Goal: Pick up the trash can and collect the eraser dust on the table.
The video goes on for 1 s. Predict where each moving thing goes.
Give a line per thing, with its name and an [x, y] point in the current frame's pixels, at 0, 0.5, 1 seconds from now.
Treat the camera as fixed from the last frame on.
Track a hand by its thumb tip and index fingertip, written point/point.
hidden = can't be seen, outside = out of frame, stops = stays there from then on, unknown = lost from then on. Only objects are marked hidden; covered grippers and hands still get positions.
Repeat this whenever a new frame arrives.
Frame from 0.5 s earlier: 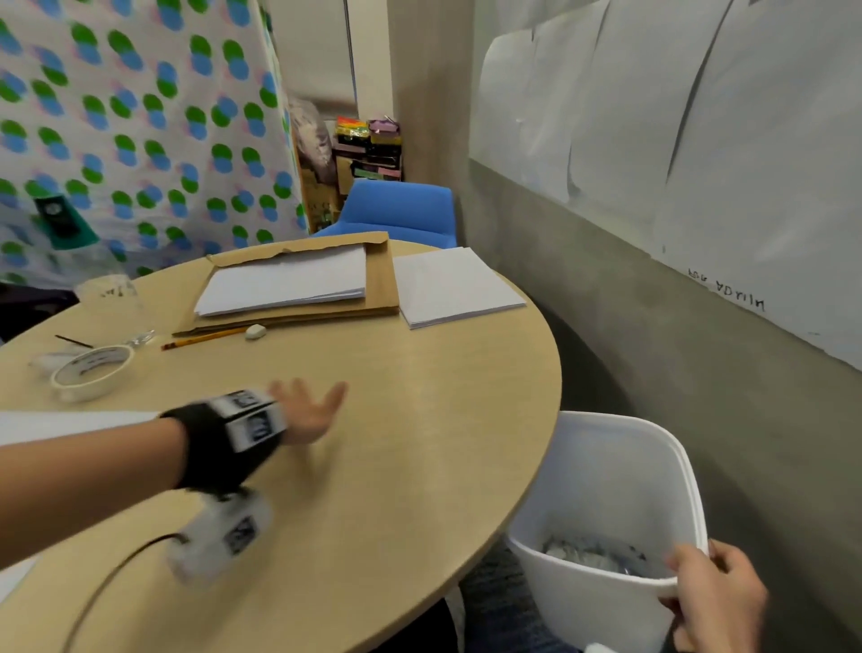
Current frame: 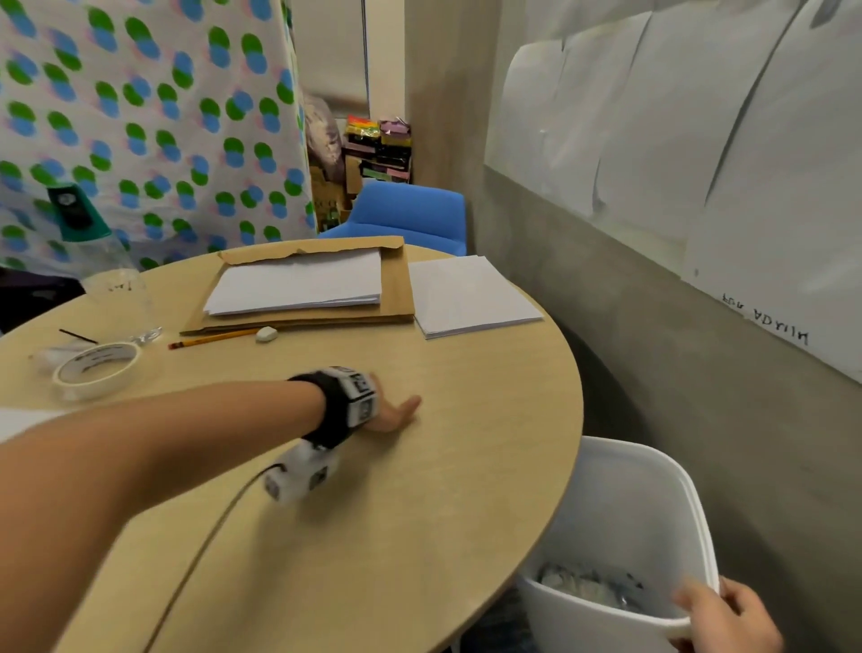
white plastic trash can: [621, 549] [626, 549] [600, 580]
left hand: [419, 401]/[364, 375] [602, 506]/[578, 450] [385, 474]/[321, 438]
right hand: [680, 589]/[685, 580] [690, 583]/[692, 575] [666, 605]/[668, 584]

